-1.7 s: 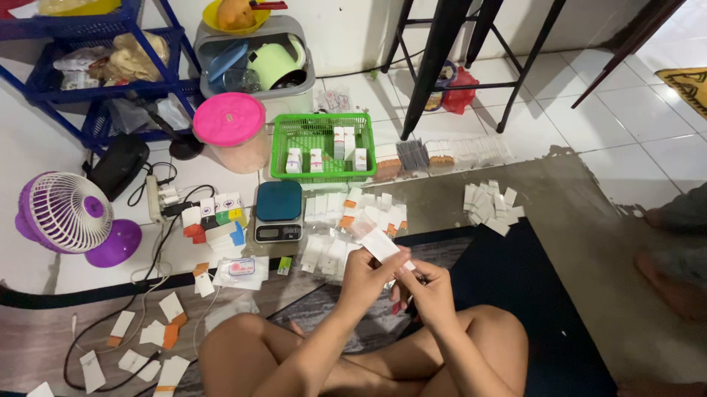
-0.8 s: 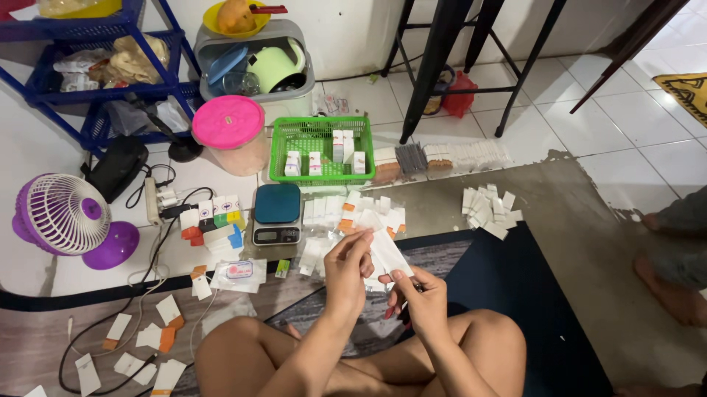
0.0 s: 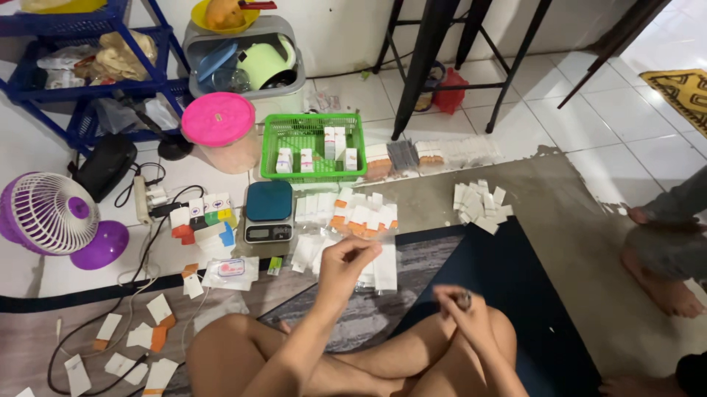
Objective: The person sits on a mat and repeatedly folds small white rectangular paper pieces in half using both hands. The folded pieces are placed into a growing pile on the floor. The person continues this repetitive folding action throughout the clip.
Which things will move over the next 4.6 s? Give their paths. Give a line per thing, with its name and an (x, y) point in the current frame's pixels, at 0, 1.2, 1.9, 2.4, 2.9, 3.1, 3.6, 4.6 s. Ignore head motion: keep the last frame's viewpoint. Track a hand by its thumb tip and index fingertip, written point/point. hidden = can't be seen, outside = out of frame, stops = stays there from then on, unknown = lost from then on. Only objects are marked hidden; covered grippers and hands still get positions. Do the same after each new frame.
small metal stapler with pink tips: (462, 300) (438, 272) (434, 269) (452, 261) (454, 263) (444, 261) (463, 320) (442, 313)
white paper in clear sleeve: (384, 268) (404, 296) (393, 283) (405, 275) (412, 277) (411, 281) (380, 295) (448, 181)
white paper in clear sleeve: hidden hidden hidden (393, 251) (393, 251) (393, 251) (393, 251) (377, 250)
left hand: (377, 246)/(376, 244) (400, 269)/(404, 280) (392, 267)/(388, 268) (416, 271)/(409, 275) (424, 276)/(422, 277) (419, 281)/(414, 278) (386, 310)/(379, 300) (384, 271)/(370, 261)
right hand: (445, 303)/(441, 295) (400, 269)/(405, 264) (402, 260)/(411, 253) (473, 236)/(446, 252) (470, 239)/(446, 261) (464, 234)/(443, 260) (480, 297)/(461, 311) (442, 297)/(437, 313)

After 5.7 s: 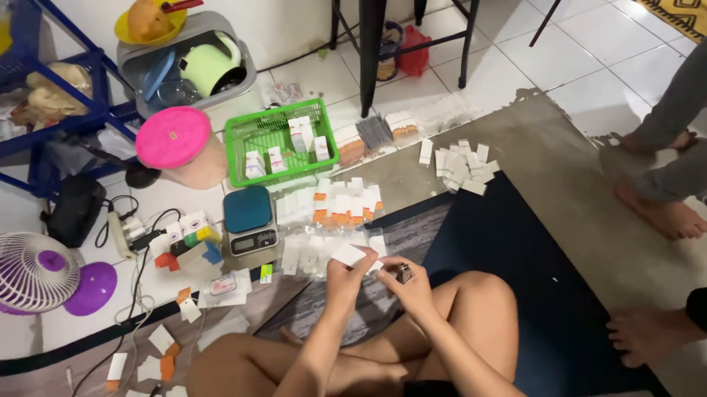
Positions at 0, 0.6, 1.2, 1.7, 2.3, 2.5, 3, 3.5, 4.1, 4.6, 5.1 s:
small metal stapler with pink tips: (403, 275) (396, 274) (401, 268) (404, 273) (403, 278) (402, 283) (418, 295) (422, 285) (411, 267) (401, 276) (402, 280)
white paper in clear sleeve: (356, 258) (343, 275) (352, 275) (357, 280) (355, 289) (355, 293) (364, 305) (366, 301) (357, 259) (355, 258) (362, 259)
left hand: (375, 260)/(369, 259) (359, 274)/(354, 273) (332, 271)/(333, 273) (332, 282)/(333, 284) (334, 285)/(334, 290) (351, 293)/(349, 287) (353, 300)/(351, 296) (352, 314)/(359, 302) (363, 264)/(362, 269) (381, 259)/(374, 282) (345, 249)/(344, 247)
right hand: (376, 276)/(379, 261) (371, 270)/(370, 267) (376, 266)/(378, 266) (379, 269)/(380, 267) (379, 276)/(382, 275) (376, 285)/(378, 283) (393, 291)/(387, 285) (397, 290)/(391, 292) (383, 267)/(389, 248) (374, 274)/(375, 272) (378, 274)/(375, 268)

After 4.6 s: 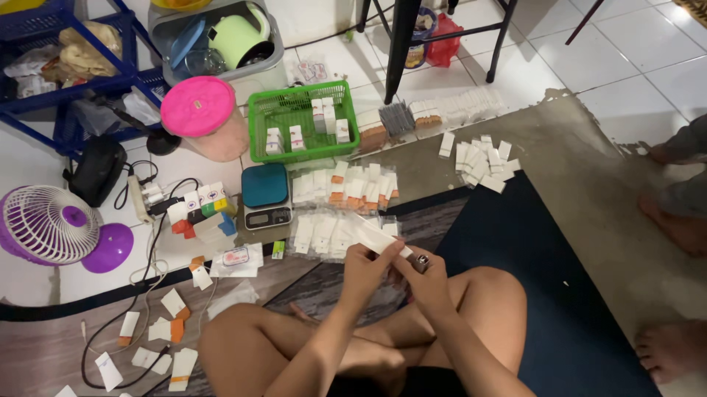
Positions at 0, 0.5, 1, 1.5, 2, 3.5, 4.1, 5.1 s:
small metal stapler with pink tips: (419, 265) (419, 269) (413, 271) (433, 253) (432, 247) (428, 250) (443, 251) (446, 250)
white paper in clear sleeve: (380, 240) (387, 241) (382, 241) (394, 267) (396, 267) (393, 268) (396, 266) (408, 270)
left hand: (401, 246)/(392, 267) (365, 233)/(364, 231) (360, 229)/(358, 242) (390, 244)/(387, 242) (397, 245)/(395, 242) (398, 250)/(397, 255) (418, 260)/(414, 261) (405, 285)/(401, 275)
right hand: (392, 261)/(392, 259) (396, 261)/(393, 254) (390, 262)/(386, 259) (413, 250)/(410, 235) (403, 242)/(404, 237) (400, 240)/(400, 234) (470, 224)/(454, 242) (467, 223)/(458, 240)

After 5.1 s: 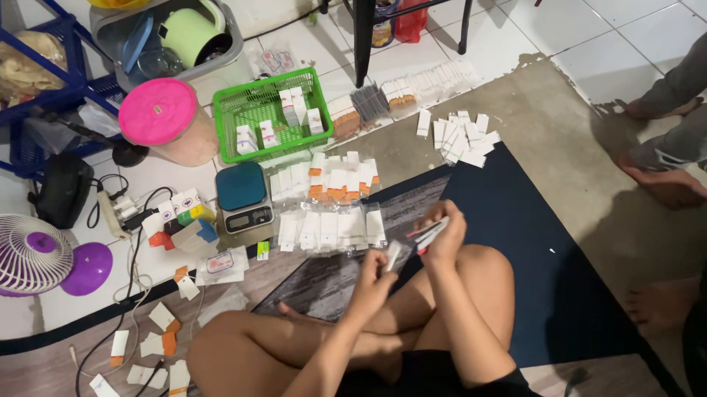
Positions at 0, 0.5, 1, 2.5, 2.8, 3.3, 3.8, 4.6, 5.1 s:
small metal stapler with pink tips: (429, 234) (431, 257) (425, 264) (398, 283) (386, 341) (415, 318) (405, 309) (401, 252) (407, 255)
white paper in clear sleeve: (394, 257) (396, 190) (419, 146) stops
white paper in clear sleeve: (358, 227) (358, 227) (356, 222) (340, 277) (340, 315) (360, 363) (357, 334) (348, 263) (354, 264)
left hand: (392, 273)/(387, 264) (402, 206)/(392, 196) (376, 242)/(363, 230) (346, 265)/(361, 234) (328, 264)/(332, 256) (335, 312)/(336, 306) (333, 299)/(334, 298) (335, 258)/(335, 255) (333, 264)/(331, 258)
right hand: (447, 204)/(439, 223) (441, 231)/(436, 246) (432, 235)/(428, 252) (374, 269)/(372, 270) (363, 330)/(363, 300) (390, 306)/(390, 300) (385, 290)/(387, 289) (375, 248)/(371, 242) (380, 248)/(375, 243)

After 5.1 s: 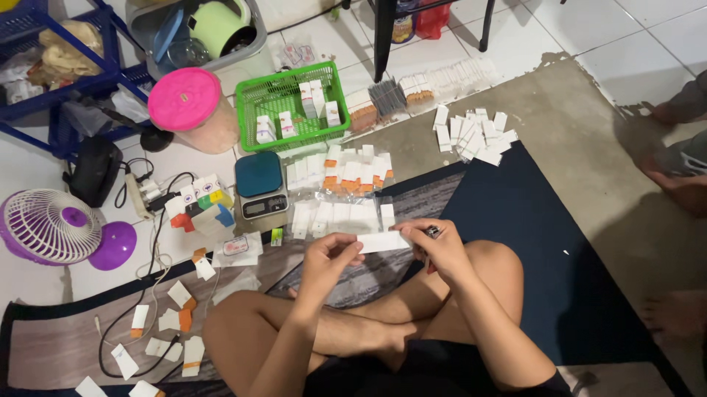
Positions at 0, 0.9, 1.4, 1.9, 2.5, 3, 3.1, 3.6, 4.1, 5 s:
small metal stapler with pink tips: (431, 239) (423, 250) (431, 257) (427, 249) (416, 250) (412, 256) (412, 256) (428, 256) (442, 248) (417, 255)
white paper in clear sleeve: (382, 241) (375, 257) (378, 272) (374, 250) (371, 238) (372, 235) (372, 235) (354, 232) (376, 256) (380, 278)
left hand: (358, 246)/(355, 241) (361, 260)/(357, 253) (355, 272)/(356, 267) (369, 262)/(369, 249) (386, 244)/(384, 253) (352, 232)/(351, 238) (347, 232)/(347, 232) (333, 225)/(334, 223) (365, 245)/(361, 241) (377, 257)/(376, 263)
right hand: (405, 232)/(400, 227) (398, 246)/(393, 241) (405, 260)/(396, 258) (392, 261)/(392, 251) (385, 252)/(385, 246) (384, 251)/(383, 247) (383, 251)/(381, 246) (404, 258)/(406, 232) (426, 239)/(421, 243) (388, 259)/(382, 259)

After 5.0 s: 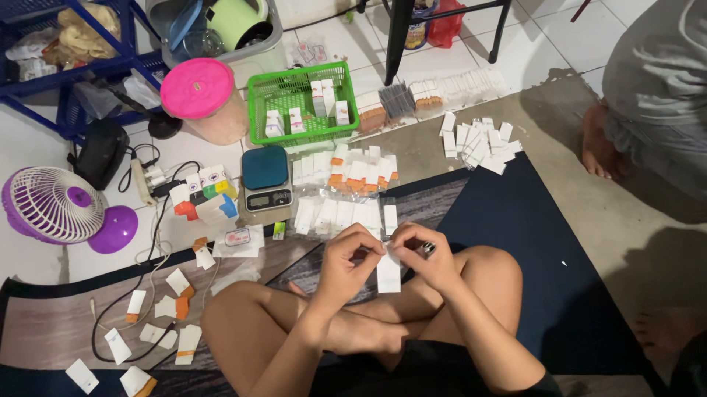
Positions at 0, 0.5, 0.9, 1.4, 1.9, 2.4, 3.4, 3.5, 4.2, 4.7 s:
small metal stapler with pink tips: (426, 249) (420, 245) (419, 250) (434, 236) (429, 248) (428, 249) (420, 260) (419, 264) (412, 269) (416, 263)
white paper in clear sleeve: (388, 271) (382, 259) (378, 263) (383, 256) (393, 264) (400, 264) (445, 156) (462, 143) stops
left hand: (386, 250)/(385, 255) (387, 253)/(382, 246) (383, 252)/(380, 247) (384, 252)/(381, 253) (404, 258)/(401, 259) (411, 260)/(408, 262) (441, 169)/(420, 153) (421, 178)/(408, 174) (381, 224)/(377, 223) (390, 221)/(384, 215)
right hand: (398, 252)/(391, 252) (386, 240)/(395, 233) (385, 243)/(396, 238) (446, 219)/(435, 223) (447, 220)/(435, 239) (447, 214)/(440, 238) (426, 237)/(423, 252) (424, 240)/(422, 254) (416, 244)/(414, 259) (413, 240)/(404, 239)

